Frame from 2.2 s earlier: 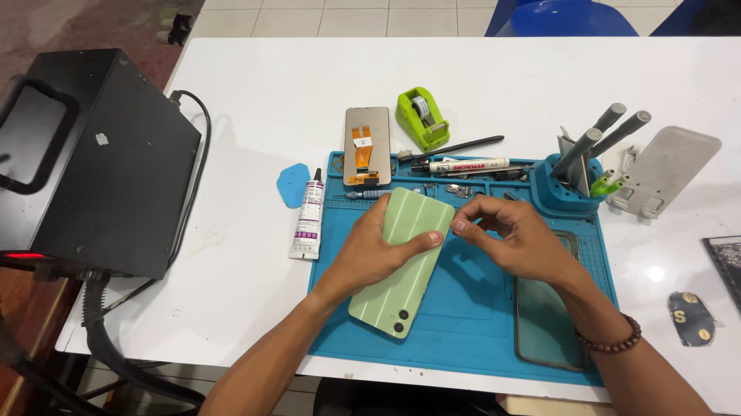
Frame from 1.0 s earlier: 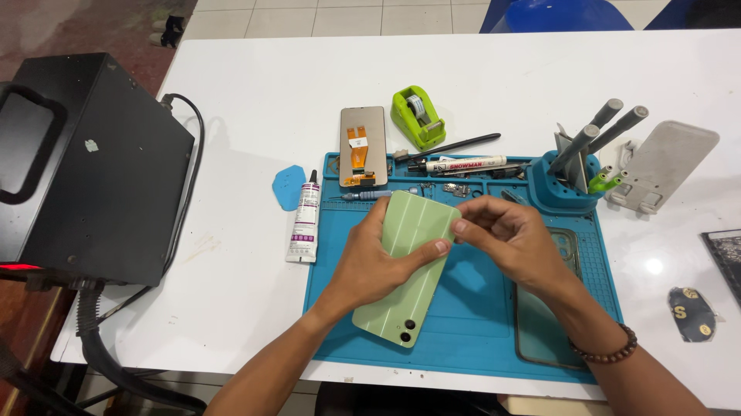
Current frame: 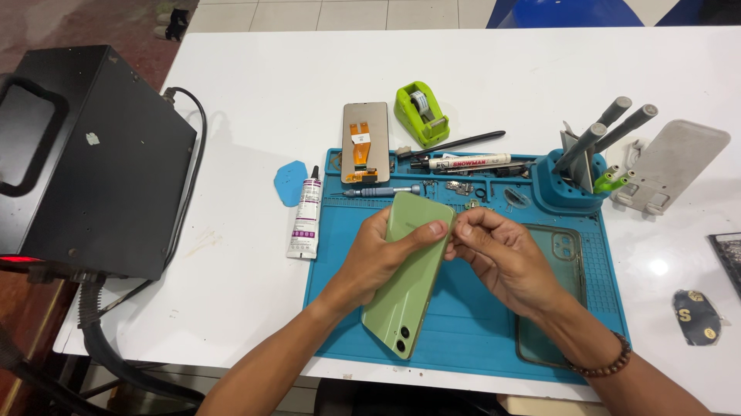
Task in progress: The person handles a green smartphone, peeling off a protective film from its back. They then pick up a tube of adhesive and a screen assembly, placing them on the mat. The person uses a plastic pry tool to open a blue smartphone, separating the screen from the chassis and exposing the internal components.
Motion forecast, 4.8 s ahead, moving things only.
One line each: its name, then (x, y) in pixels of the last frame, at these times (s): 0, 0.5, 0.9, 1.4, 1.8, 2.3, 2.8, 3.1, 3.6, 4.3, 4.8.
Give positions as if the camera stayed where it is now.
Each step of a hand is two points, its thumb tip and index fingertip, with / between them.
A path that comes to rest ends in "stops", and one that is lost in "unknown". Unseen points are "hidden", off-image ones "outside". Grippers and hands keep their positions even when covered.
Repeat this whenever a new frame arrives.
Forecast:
green smartphone: (408, 273) (410, 279) (412, 283) (410, 288) (410, 280) (438, 207) (418, 191) (399, 204) (400, 222) (414, 239) (419, 254)
left hand: (436, 228)/(435, 226) (436, 230)/(440, 231) (434, 227)/(448, 235) (426, 217)/(446, 259) (435, 227)/(473, 256) (396, 198)/(429, 194) (395, 197)/(412, 184) (400, 201)/(395, 178) (409, 219)/(393, 180) (428, 232)/(403, 174) (434, 247)/(423, 195)
right hand: (468, 229)/(453, 232) (463, 230)/(453, 235) (459, 228)/(440, 229) (454, 234)/(441, 204) (463, 246)/(455, 227) (505, 191)/(497, 187) (495, 203)/(487, 200) (477, 222)/(462, 234) (469, 224)/(458, 227) (465, 229)/(478, 235) (492, 206)/(487, 229)

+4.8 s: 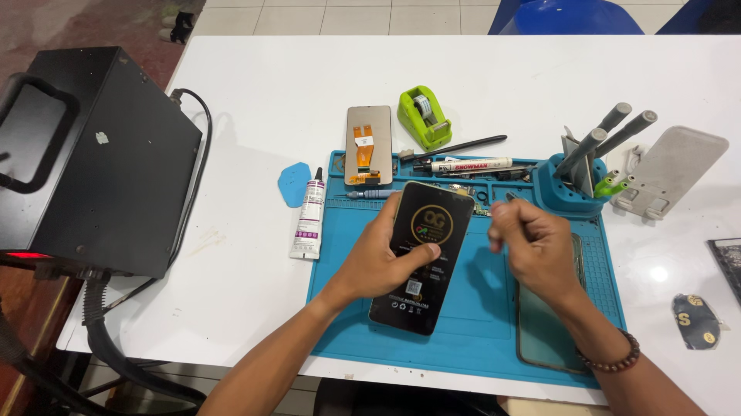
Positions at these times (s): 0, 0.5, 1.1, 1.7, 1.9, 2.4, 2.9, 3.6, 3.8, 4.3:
green smartphone: (423, 258) (430, 295) (425, 308) (420, 308) stops
left hand: (438, 250)/(427, 199) (446, 301)/(456, 251) (442, 312)/(454, 270) (438, 312)/(448, 273) (437, 309)/(453, 268) (436, 312)/(451, 269) (434, 311)/(447, 272) (438, 312)/(446, 272) (436, 311)/(445, 274) (437, 315)/(445, 279)
right hand: (496, 211)/(490, 234) (473, 236)/(454, 223) (469, 237)/(457, 240) (461, 236)/(453, 243) (469, 240)/(453, 239) (467, 240)/(452, 243) (467, 240)/(452, 234) (489, 207)/(486, 218) (464, 242)/(455, 234) (475, 234)/(479, 235)

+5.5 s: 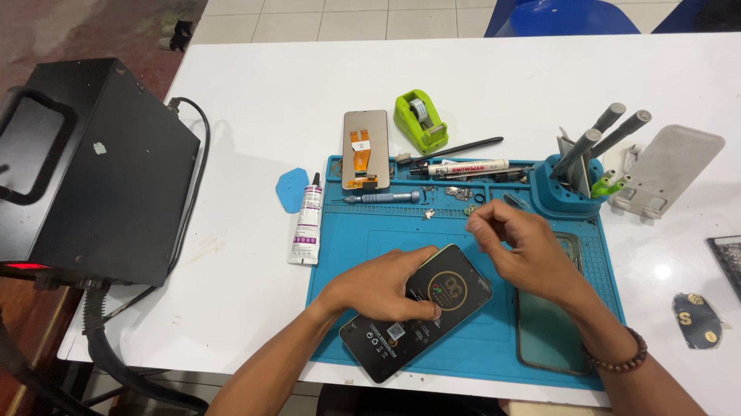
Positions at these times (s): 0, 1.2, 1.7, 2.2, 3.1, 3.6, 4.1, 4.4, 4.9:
green smartphone: (416, 312) (415, 314) (415, 315) (422, 304) (407, 209) (411, 207) (411, 208) (408, 206) (407, 204)
left hand: (434, 315)/(444, 275) (434, 316)/(440, 281) (433, 317)/(440, 281) (434, 296)/(430, 264) (425, 239)/(378, 176) (427, 235)/(386, 166) (431, 241)/(384, 164) (430, 239)/(386, 165) (431, 239)/(377, 163)
right hand: (475, 229)/(473, 232) (461, 248)/(461, 238) (481, 225)/(483, 230) (464, 258)/(450, 243) (450, 273)/(444, 259) (458, 252)/(447, 254) (457, 250)/(450, 256) (466, 244)/(466, 257) (460, 240)/(446, 233)

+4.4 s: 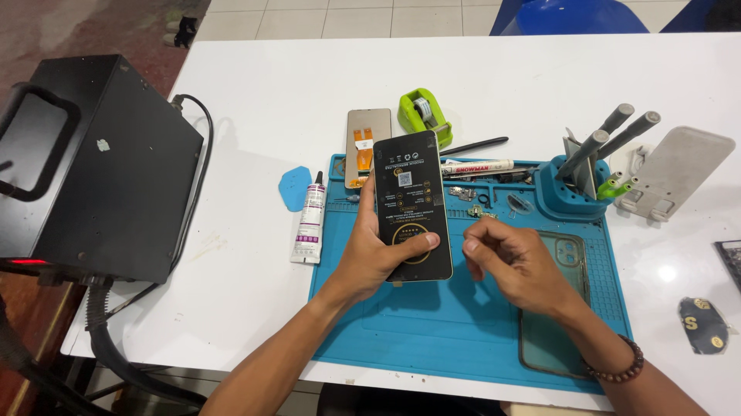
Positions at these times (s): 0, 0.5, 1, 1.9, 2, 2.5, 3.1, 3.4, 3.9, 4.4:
green smartphone: (412, 207) (411, 204) (417, 208) (437, 221) (439, 220) (458, 255) (456, 272) (455, 273) (456, 272) (455, 208)
left hand: (433, 241)/(390, 165) (435, 240)/(381, 164) (435, 236)/(385, 166) (446, 256)/(408, 172) (444, 257)/(410, 174) (454, 292)/(449, 200) (448, 307)/(453, 216) (446, 307)/(453, 215) (446, 303)/(455, 215) (408, 225)/(409, 189)
right hand: (469, 246)/(469, 259) (464, 242)/(449, 235) (452, 260)/(457, 270) (489, 217)/(473, 211) (500, 204)/(493, 209) (465, 249)/(497, 181) (471, 236)/(469, 219) (470, 247)/(473, 219) (510, 204)/(486, 191) (511, 196)/(506, 188)

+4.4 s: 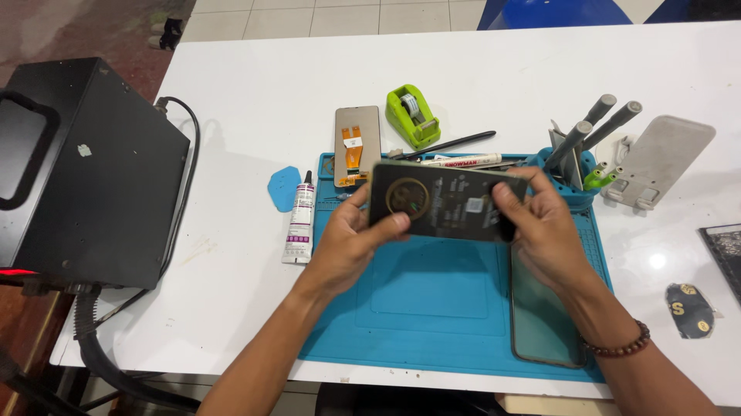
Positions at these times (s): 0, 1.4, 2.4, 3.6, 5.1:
green smartphone: (447, 202) (411, 235) (427, 240) (424, 238) (425, 229)
left hand: (400, 221)/(401, 184) (420, 227)/(391, 172) (430, 238)/(396, 175) (428, 236)/(394, 175) (419, 243)/(385, 165)
right hand: (502, 189)/(498, 181) (449, 248)/(446, 217) (458, 228)/(448, 217) (463, 226)/(444, 216) (453, 235)/(457, 207)

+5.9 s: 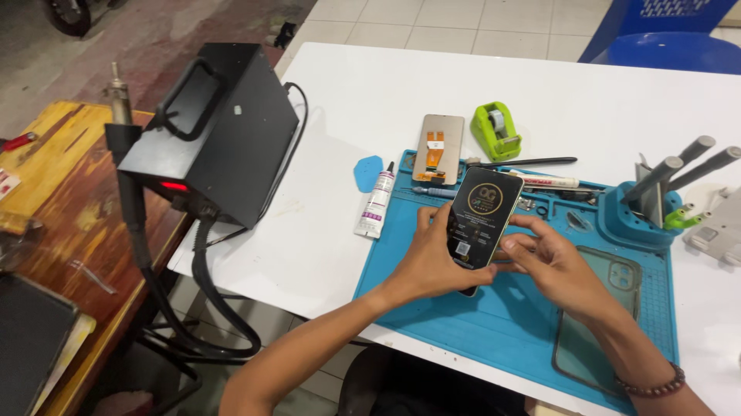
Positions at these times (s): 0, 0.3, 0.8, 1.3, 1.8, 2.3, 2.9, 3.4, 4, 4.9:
green smartphone: (478, 229) (423, 233) (323, 223) (333, 227) (349, 229) stops
white and purple adhesive tube: (376, 205) (376, 205) (376, 205) (382, 199) (399, 192) (433, 203) (516, 217) (513, 205) (521, 199) (523, 208)
left hand: (492, 276)/(462, 205) (413, 251)/(433, 207) (327, 225)/(320, 206) (336, 232)/(324, 211) (347, 236)/(330, 215) (415, 211)/(400, 188) (522, 214)/(526, 200) (548, 224)/(542, 225) (531, 235)/(538, 221) (529, 231)/(535, 218)
right hand: (507, 242)/(497, 220) (451, 254)/(439, 225) (369, 226)/(390, 200) (373, 214)/(383, 208) (390, 211)/(401, 205) (432, 232)/(435, 216) (519, 245)/(509, 246) (524, 255)/(540, 253) (543, 235)/(540, 251) (536, 244)/(537, 250)

